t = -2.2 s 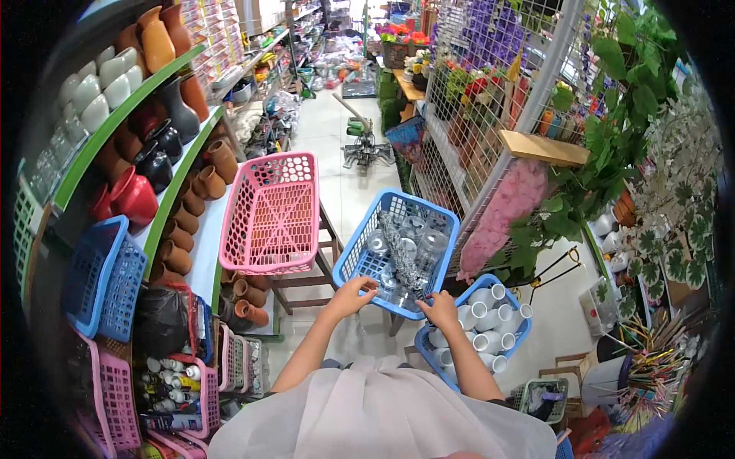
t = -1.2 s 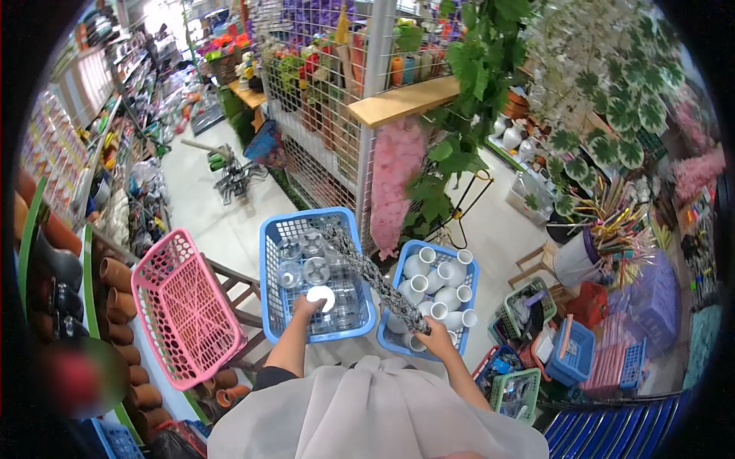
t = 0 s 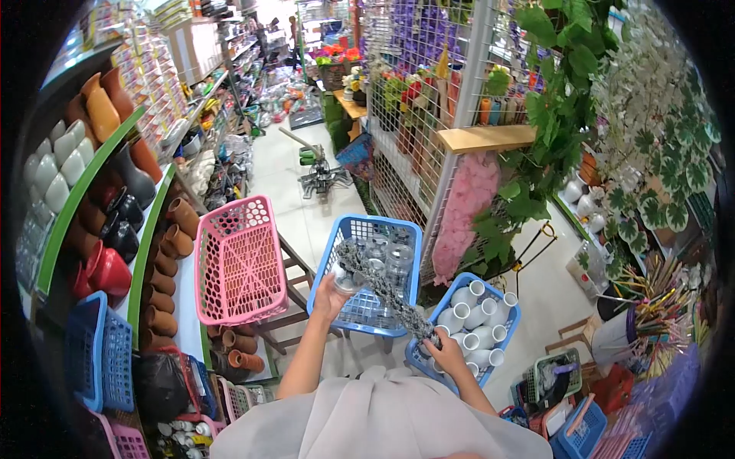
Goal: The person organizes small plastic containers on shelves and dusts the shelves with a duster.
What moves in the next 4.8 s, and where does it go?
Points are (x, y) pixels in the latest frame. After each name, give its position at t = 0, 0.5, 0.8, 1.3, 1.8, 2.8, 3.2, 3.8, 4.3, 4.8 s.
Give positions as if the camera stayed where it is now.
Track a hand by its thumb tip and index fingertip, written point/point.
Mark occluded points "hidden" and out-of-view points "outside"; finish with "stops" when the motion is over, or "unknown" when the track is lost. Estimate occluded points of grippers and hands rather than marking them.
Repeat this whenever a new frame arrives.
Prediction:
grey fluffy duster: (388, 294) (371, 305) (368, 306) (386, 283) (386, 282) (384, 288) (384, 286) (382, 295) (376, 297) (388, 306)
round clear plastic container: (346, 279) (328, 291) (325, 292) (351, 281) (345, 284) (344, 286) (341, 283) (319, 275) (332, 277) (337, 283)
left hand: (332, 272)/(346, 267) (322, 270)/(337, 263) (321, 271)/(333, 268) (333, 278)/(347, 272) (323, 278)/(340, 272) (332, 290)/(344, 286) (323, 279)/(352, 282) (304, 273)/(319, 265) (314, 274)/(331, 268) (323, 277)/(339, 273)

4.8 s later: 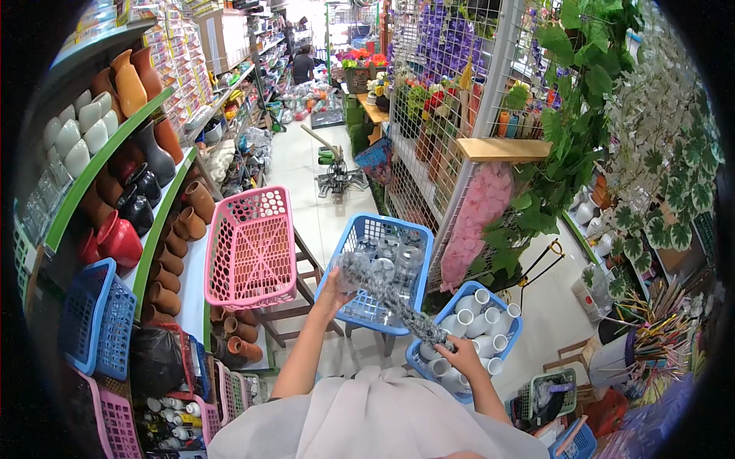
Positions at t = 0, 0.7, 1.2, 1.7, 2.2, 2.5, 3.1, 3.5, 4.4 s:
grey fluffy duster: (395, 303) (389, 311) (381, 254) (364, 261) (373, 281) stops
round clear plastic container: (348, 275) (336, 279) (330, 295) (297, 314) (234, 386) (195, 444) hidden hidden hidden
left hand: (335, 267)/(350, 266) (326, 272)/(338, 269) (315, 288)/(331, 284) (291, 316)/(293, 306) (255, 400)/(210, 368) (217, 457)/(166, 436) unknown
right hand: (438, 347)/(446, 337) (434, 354)/(441, 348) (412, 305)/(414, 286) (385, 302)/(385, 287) (244, 383)/(242, 364) (205, 435)/(198, 424) unknown

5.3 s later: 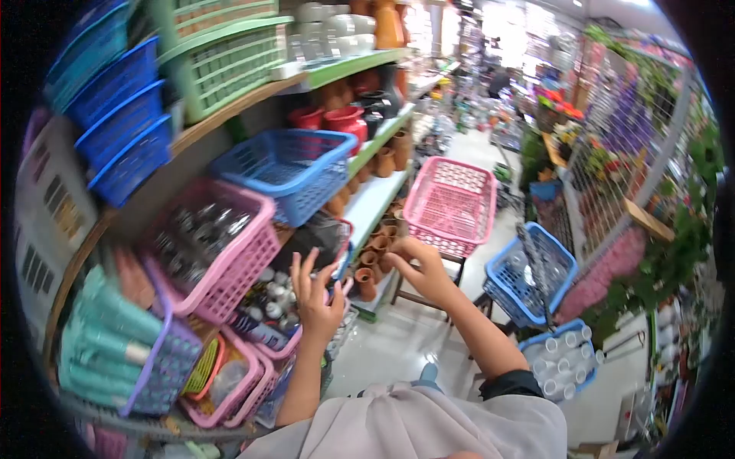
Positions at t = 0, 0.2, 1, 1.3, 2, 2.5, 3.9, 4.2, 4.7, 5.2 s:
grey fluffy duster: (535, 270) (535, 270) (534, 262) (568, 269) (572, 286) (561, 270) (553, 270) (547, 281) (555, 277) (546, 287)
round clear plastic container: hidden hidden hidden hidden (527, 251) (524, 251) (540, 226) (545, 220) (544, 228) (543, 227)
left hand: (336, 283)/(335, 267) (412, 269)/(418, 260) (525, 274)/(527, 272) (530, 270)/(531, 268) (527, 259)/(528, 250) (527, 266)/(527, 250) (534, 215)/(544, 224) (543, 211)/(549, 219) (541, 218)/(546, 226) (541, 217)/(545, 226)
right hand: (390, 259)/(395, 255) (485, 266)/(489, 268) (541, 300)/(548, 299) (559, 314)/(566, 313) (552, 320)/(556, 327) (546, 303)/(550, 308) (556, 317)/(562, 312) (554, 328)/(558, 325) (559, 322)/(564, 321) (553, 334)/(558, 331)

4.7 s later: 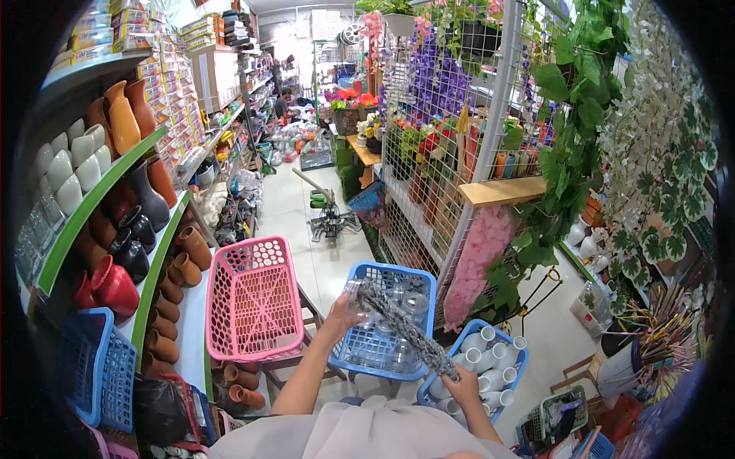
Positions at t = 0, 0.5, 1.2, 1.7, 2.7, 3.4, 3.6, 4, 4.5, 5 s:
grey fluffy duster: (408, 330) (403, 345) (409, 347) (408, 336) (400, 335) (394, 334) (391, 336) (393, 331) (379, 338) (375, 341)
round clear plastic container: (357, 296) (354, 297) (350, 312) (355, 326) (331, 305) (327, 301) (332, 306) (349, 310) (352, 308) (358, 321)
left hand: (344, 292)/(361, 286) (341, 294)/(358, 289) (340, 308)/(350, 299) (362, 340)/(355, 311) (317, 312)/(321, 289) (324, 307)/(315, 287) (338, 310)/(325, 298) (344, 309)/(344, 299) (330, 304)/(359, 297) (342, 307)/(370, 306)
right hand: (441, 377)/(448, 369) (443, 389)/(448, 379) (448, 389)/(454, 380) (446, 381)/(452, 372) (433, 384)/(438, 375) (427, 385)/(432, 377) (428, 384)/(432, 377) (425, 383)/(431, 372) stops

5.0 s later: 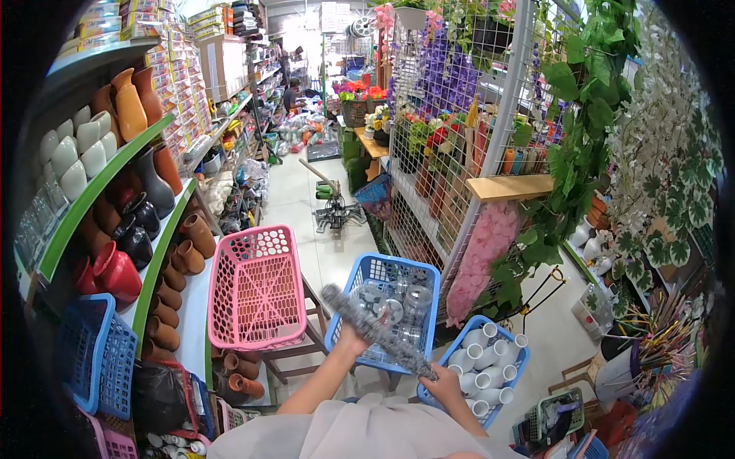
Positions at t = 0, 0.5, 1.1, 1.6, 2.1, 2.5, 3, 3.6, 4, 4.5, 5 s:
grey fluffy duster: (378, 333) (383, 320) (388, 315) (393, 303) (373, 325) stops
round clear plastic container: (362, 312) (363, 312) (364, 310) (359, 311) (342, 315) (361, 318) (320, 341) (152, 410) hidden hidden hidden
left hand: (346, 297)/(374, 297) (342, 301)/(369, 300) (339, 302)/(370, 303) (336, 304)/(361, 305) (321, 310)/(344, 307) (351, 324)/(354, 314) (322, 356)/(302, 324) (143, 441)/(124, 427) unknown
right hand: (421, 376)/(429, 365) (420, 370)/(428, 361) (416, 371)/(424, 359) (414, 348)/(429, 340) (402, 358)/(411, 343) (374, 353)/(391, 314) (319, 371)/(316, 323) (168, 438)/(138, 382) unknown

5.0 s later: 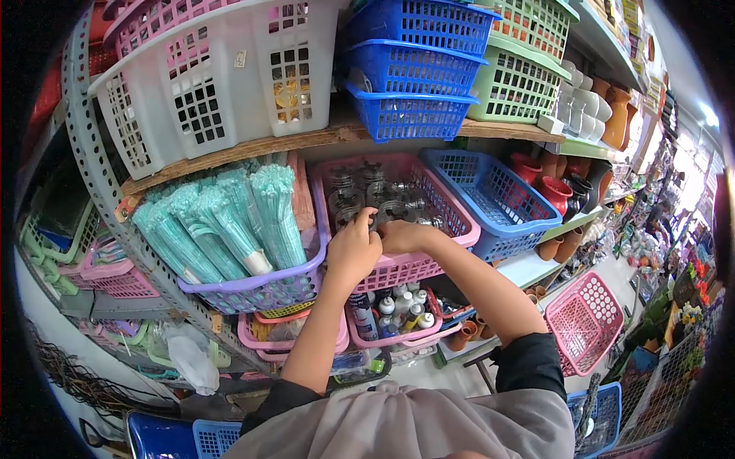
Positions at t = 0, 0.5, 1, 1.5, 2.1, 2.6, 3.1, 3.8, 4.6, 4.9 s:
grey fluffy duster: (586, 413) (586, 413) (586, 413) (586, 413) (586, 413) (616, 436) (605, 444) (602, 423) (601, 438) (592, 441)
small clear plastic container: hidden hidden hidden hidden hidden (561, 427) (585, 420) (606, 405) (606, 408) (618, 399)
left hand: (367, 233)/(370, 211) (373, 233)/(373, 214) (449, 252)/(457, 244) (571, 366)/(575, 365) (582, 415)/(584, 415) (555, 426)/(558, 425) (587, 416)/(584, 417) (607, 403)/(606, 403) (598, 406)/(602, 404) (610, 398)/(610, 396)
right hand: (374, 252)/(385, 244) (374, 232)/(382, 233) (462, 273)/(466, 265) (570, 379)/(573, 375) outside outside outside outside outside outside

